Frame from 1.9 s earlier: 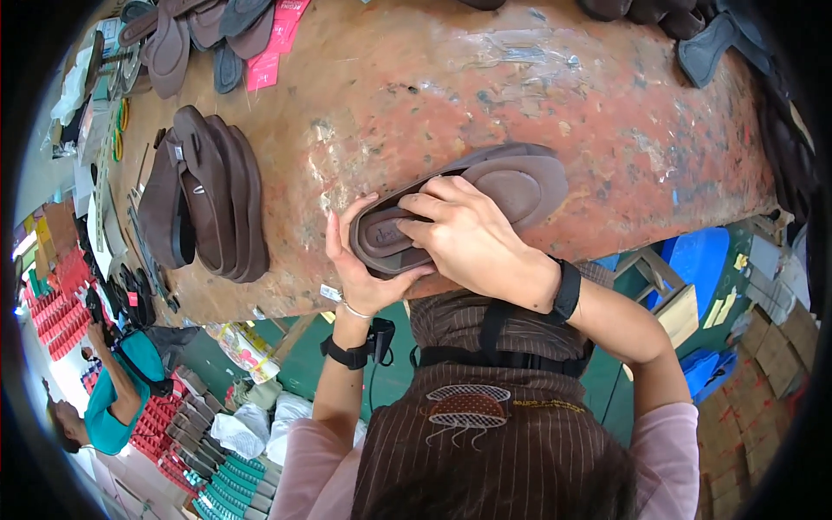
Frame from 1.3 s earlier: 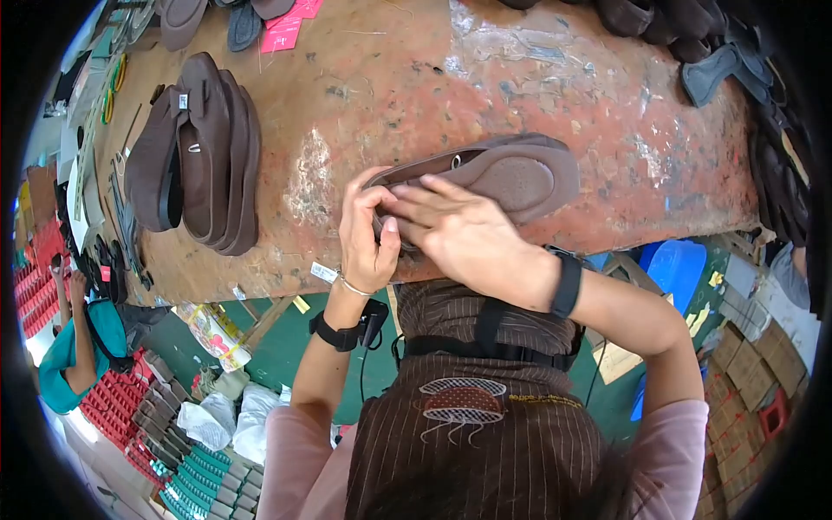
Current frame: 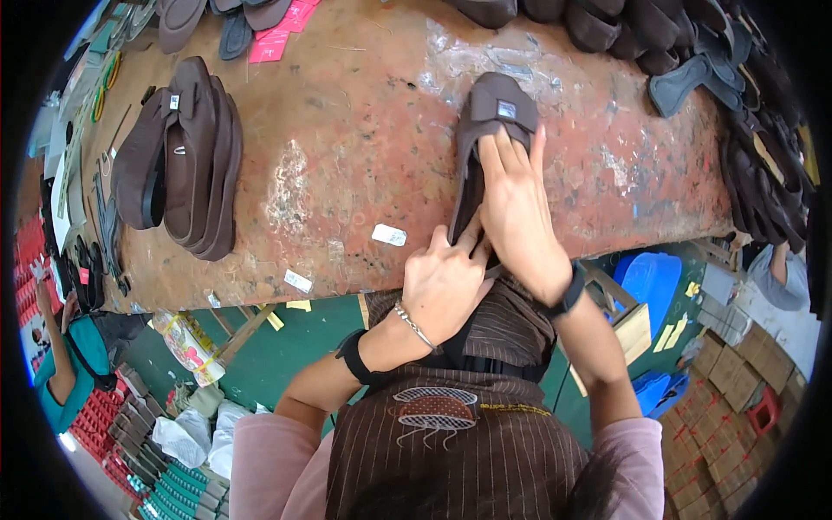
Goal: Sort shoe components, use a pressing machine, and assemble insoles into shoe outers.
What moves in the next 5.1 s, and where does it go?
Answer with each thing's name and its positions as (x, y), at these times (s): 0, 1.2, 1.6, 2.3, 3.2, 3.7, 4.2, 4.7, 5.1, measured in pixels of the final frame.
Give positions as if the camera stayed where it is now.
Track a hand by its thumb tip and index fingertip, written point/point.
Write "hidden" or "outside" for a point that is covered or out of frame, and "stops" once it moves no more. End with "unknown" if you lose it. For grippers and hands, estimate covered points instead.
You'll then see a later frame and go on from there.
brown flat shoe with bow: (491, 162) (81, 96) (96, 153) hidden hidden hidden hidden hidden hidden
brown padded insole: (486, 175) (88, 120) hidden hidden hidden hidden hidden hidden hidden
brown flat shoe with bow: outside outside outside (422, 194) (440, 198) (446, 194) (487, 157) stops
brown insole with gray underside: (682, 82) (672, 88) (697, 137) (594, 227) (457, 205) (456, 205) (484, 226) (481, 177) (477, 166)
left hand: (485, 276)/(483, 240) (129, 204)/(106, 195) (226, 57)/(182, 20) (362, 250)/(366, 233) (410, 267)/(340, 175) (383, 227)/(369, 201) (481, 272)/(476, 244) stops
right hand: (495, 176)/(493, 144) (683, 88)/(690, 103) (697, 124)/(690, 113) (578, 250)/(581, 218) (394, 258)/(375, 223) (433, 240)/(411, 215) (505, 237)/(503, 223) (489, 174)/(485, 128) (490, 179)/(491, 132)

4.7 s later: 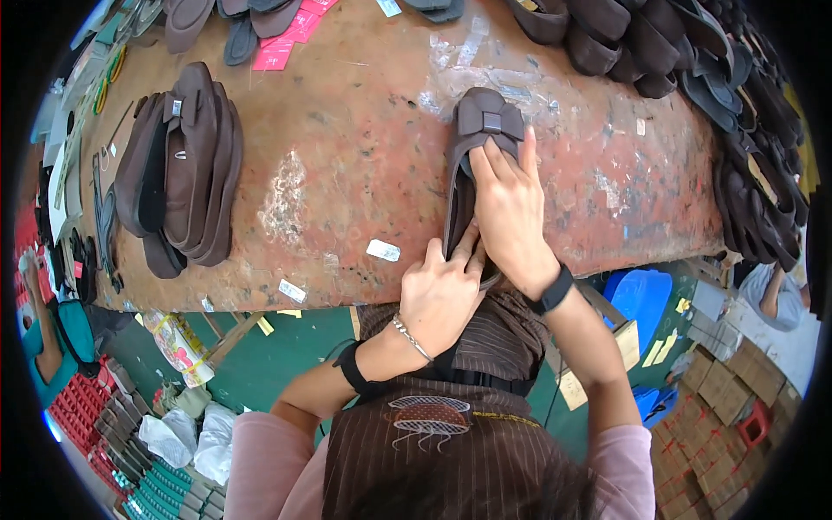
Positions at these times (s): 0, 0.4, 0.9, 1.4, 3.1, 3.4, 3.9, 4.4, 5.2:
brown flat shoe with bow: (481, 175) (477, 171) (469, 170) (109, 125) (110, 148) stops
brown flat shoe with bow: hidden hidden hidden hidden (418, 215) (415, 218) (418, 217) (453, 193) (468, 174)
brown insole with gray underside: hidden hidden hidden (688, 72) (433, 227) (429, 227) (426, 228) (464, 191) (460, 194)
left hand: (476, 285)/(474, 251) (476, 285)/(471, 257) (476, 285)/(467, 264) (125, 182)/(108, 164) (395, 280)/(312, 213) (396, 291)/(317, 214) (352, 248)/(349, 232) (465, 289)/(467, 251) (466, 289)/(464, 259)
right hand: (482, 192)/(480, 147) (482, 197)/(486, 151) (455, 174)/(460, 171) (697, 70)/(681, 78) (382, 279)/(370, 248) (385, 273)/(373, 242) (409, 263)/(389, 239) (475, 175)/(480, 145) (468, 202)/(468, 157)

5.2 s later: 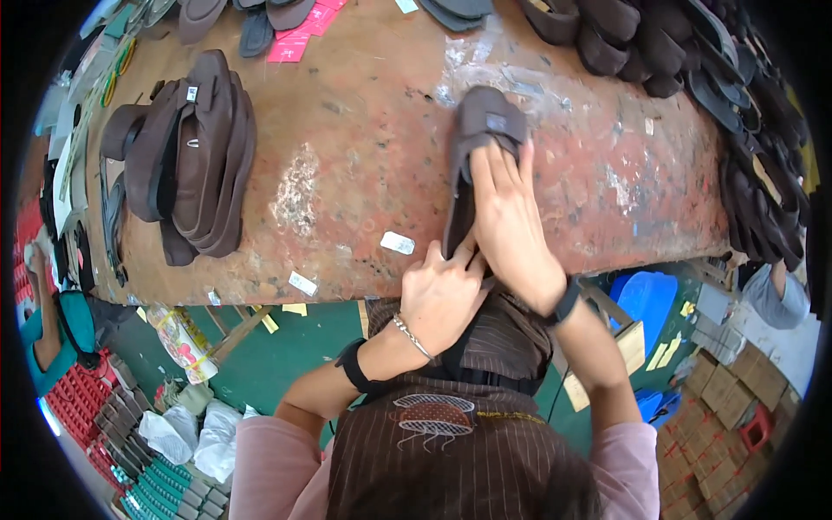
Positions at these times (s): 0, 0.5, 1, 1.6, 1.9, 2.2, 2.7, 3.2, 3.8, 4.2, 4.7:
brown flat shoe with bow: (484, 169) (487, 165) (429, 158) (130, 109) (155, 90) stops
brown insole with gray underside: (476, 188) (480, 186) (423, 176) (126, 118) hidden hidden hidden hidden hidden hidden hidden
black insole with gray underside: (458, 6) (458, 6) (458, 6) outside outside (587, 118) (618, 147) (605, 151) (387, 82) (67, 265) (212, 33)
black insole with gray underside: outside outside outside outside outside outside outside outside outside outside (447, 143)
brown flat shoe with bow: hidden hidden hidden hidden hidden outside outside (445, 130) (454, 130) stops
left hand: (479, 284)/(478, 253) (484, 282)/(479, 259) (400, 278)/(399, 260) (139, 155)/(121, 149) (314, 23)/outside outside outside (424, 215)/(423, 189) (380, 165)/(380, 115) (75, 280)/(65, 262) (163, 120)/(218, 74)
right hand: (483, 197)/(485, 152) (487, 196)/(490, 151) (498, 123)/(473, 115) (433, 1)/outside (547, 2)/(521, 4) (594, 125)/(589, 112) (624, 151)/(615, 138) (611, 168)/(602, 149) (562, 133)/(547, 110) (521, 52)/(500, 21) outside

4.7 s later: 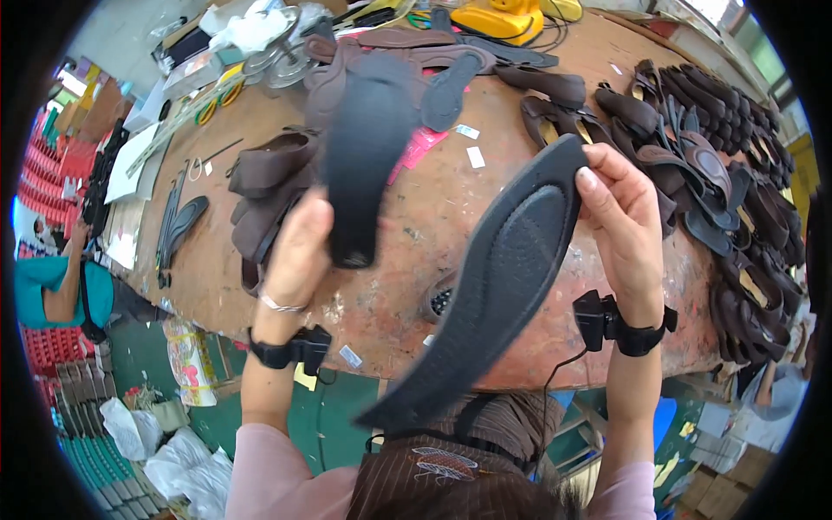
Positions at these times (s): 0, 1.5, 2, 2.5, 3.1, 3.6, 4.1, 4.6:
black insole with gray underside: (494, 279) (220, 261) hidden hidden hidden hidden hidden hidden
brown flat shoe with bow: (445, 296) (445, 296) (459, 264) (443, 211) stops
brown flat shoe with bow: (608, 156) (608, 156) (608, 156) (614, 155) (529, 268) (529, 268) (465, 315) (462, 316)
brown insole with gray underside: hidden hidden hidden (689, 296) (645, 319) (688, 408) (565, 339) (462, 330)
curved brown padded insole: hidden (682, 171) (671, 147) (653, 320) (588, 338) (633, 275) stops
left hand: (322, 203)/(358, 185) (212, 257)/(185, 255) (441, 306)/(444, 290) (609, 205)/(617, 156) (592, 307)/(581, 276) (568, 297)/(569, 245) (405, 348)/(405, 325) (427, 360)/(379, 286)
right hand: (577, 170)/(557, 156) (711, 268)/(710, 257) (695, 183)/(696, 163) (684, 314)/(682, 299) (623, 334)/(621, 318) (699, 406)/(698, 388) (563, 362)/(571, 327) (427, 351)/(420, 326)

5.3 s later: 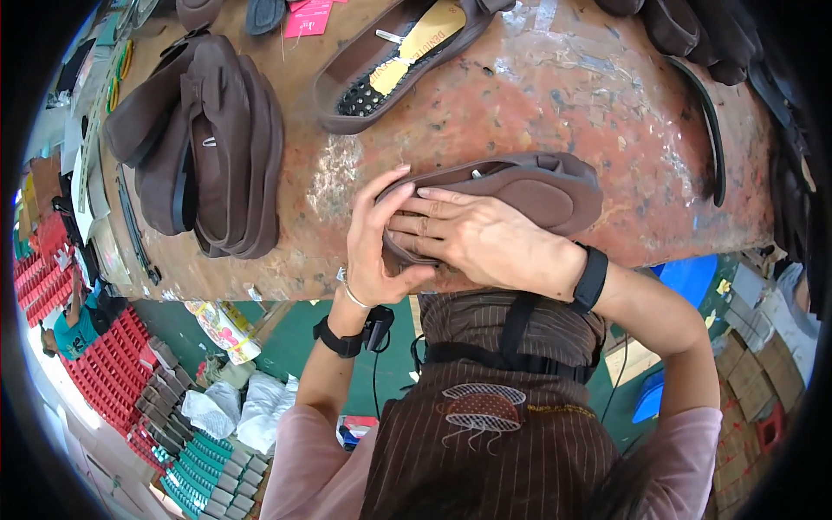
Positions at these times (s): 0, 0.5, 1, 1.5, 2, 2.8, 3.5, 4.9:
brown flat shoe with bow: (406, 55) (406, 55) (406, 55) (406, 55) (406, 55) (406, 55) (435, 71) (488, 198)
brown flat shoe with bow: (484, 201) (496, 187) (537, 155) (533, 159) (543, 151) (78, 118) (155, 197) (155, 197)
brown insole with gray underside: (497, 212) (505, 189) (545, 228) (530, 185) (543, 168) (76, 136) hidden hidden
curved brown padded insole: (706, 117) (706, 117) (706, 117) (706, 117) (706, 117) (706, 117) (757, 291) (501, 204)
left hand: (439, 261)/(402, 188) (452, 243)/(427, 205) (532, 282)/(530, 251) (543, 280)/(541, 241) (541, 284)/(535, 254) (125, 211)/(102, 195) (397, 163)/(383, 155) (464, 273)/(353, 192)
right hand: (428, 273)/(399, 229) (496, 218)/(486, 185) (549, 252)/(538, 218) (535, 182)/(529, 128) (551, 212)/(551, 156) (719, 146)/(730, 134) (762, 296)/(764, 273) (461, 257)/(448, 217)

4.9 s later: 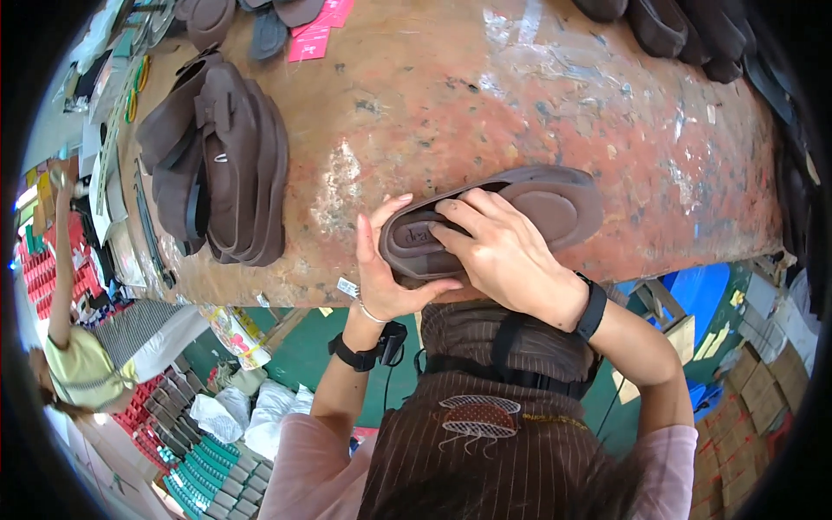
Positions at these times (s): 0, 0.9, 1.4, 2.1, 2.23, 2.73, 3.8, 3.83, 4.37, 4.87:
brown flat shoe with bow: (478, 218) (517, 162) (549, 148) (541, 144) (538, 145) (537, 137) stops
curved brown padded insole: (494, 224) (510, 183) (546, 211) (537, 180) (535, 180) (534, 175) (532, 162) stops
left hand: (460, 289)/(351, 213) (482, 246)/(447, 198) (550, 263)/(536, 236) (539, 256)/(533, 230) (537, 257)/(532, 235) (546, 256)/(532, 236) (541, 239)/(528, 235) (542, 245)/(528, 241) (542, 252)/(529, 249) (538, 252)/(527, 245)
right hand: (456, 274)/(444, 236) (529, 194)/(511, 163) (556, 261)/(562, 228) (541, 190)/(533, 144) (537, 182)/(533, 143) (534, 190)/(522, 144) (533, 183)/(526, 135) (533, 182)/(526, 136) (531, 178)/(523, 138) (534, 168)/(529, 135)

